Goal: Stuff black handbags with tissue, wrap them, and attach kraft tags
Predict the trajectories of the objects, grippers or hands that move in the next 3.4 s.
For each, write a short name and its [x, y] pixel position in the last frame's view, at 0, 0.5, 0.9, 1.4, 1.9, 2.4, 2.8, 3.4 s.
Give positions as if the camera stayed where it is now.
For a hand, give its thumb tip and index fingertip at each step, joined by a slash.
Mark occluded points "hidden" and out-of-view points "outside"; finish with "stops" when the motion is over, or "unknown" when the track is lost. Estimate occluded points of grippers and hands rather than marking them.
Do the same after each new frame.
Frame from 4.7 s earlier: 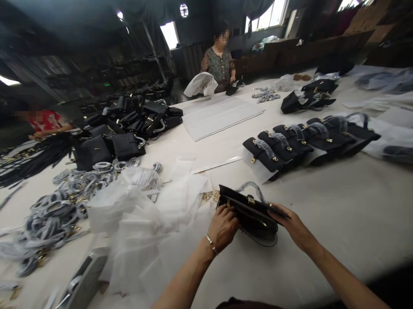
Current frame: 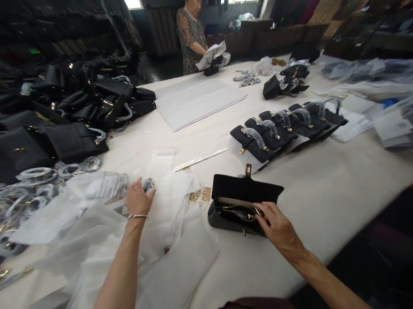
black handbag with gold clasp: [243, 209] [241, 207] [247, 209] [239, 212] [240, 209] [236, 203] [233, 205] [235, 210]
translucent white foam sheet: [184, 262] [184, 262] [184, 262] [184, 262] [184, 262] [184, 262] outside [171, 271]
left hand: [153, 185]/[144, 177] [261, 213]/[259, 214] [248, 209]/[245, 211] [219, 219]/[227, 210] [214, 229]/[217, 219] [180, 270]/[176, 248] [183, 259]/[182, 263] [189, 236]/[195, 228]
right hand: [260, 214]/[254, 205] [272, 220]/[270, 214] [266, 217]/[262, 215] [258, 219]/[254, 215] [247, 236]/[240, 226] [241, 224]/[236, 211] [240, 209]/[237, 194] [246, 210]/[243, 203]

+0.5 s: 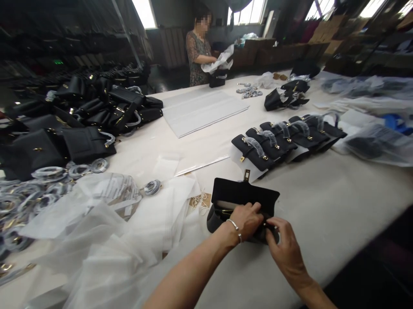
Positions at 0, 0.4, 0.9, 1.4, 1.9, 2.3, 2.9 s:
translucent white foam sheet: [177, 266] [177, 266] [177, 266] [177, 266] [177, 266] outside [170, 272]
left hand: [260, 220]/[258, 222] [247, 215]/[244, 217] [218, 223]/[226, 215] [212, 234]/[216, 223] [178, 275]/[175, 252] [181, 262]/[180, 267] [188, 239]/[194, 231]
right hand: [270, 227]/[268, 221] [265, 225]/[261, 222] [256, 226]/[252, 221] [246, 243]/[239, 232] [240, 230]/[236, 217] [239, 215]/[236, 200] [246, 216]/[243, 210]

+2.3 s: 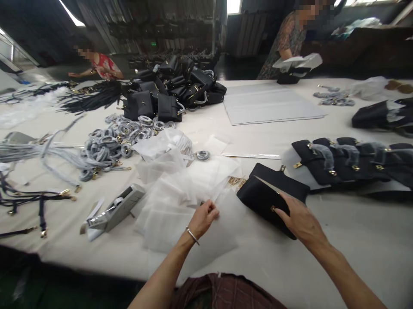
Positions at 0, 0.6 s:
translucent white foam sheet: [200, 236] [205, 213]
left hand: [216, 211]/[214, 213] [226, 200]/[232, 197]
right hand: [278, 206]/[279, 193] [283, 212]/[279, 207]

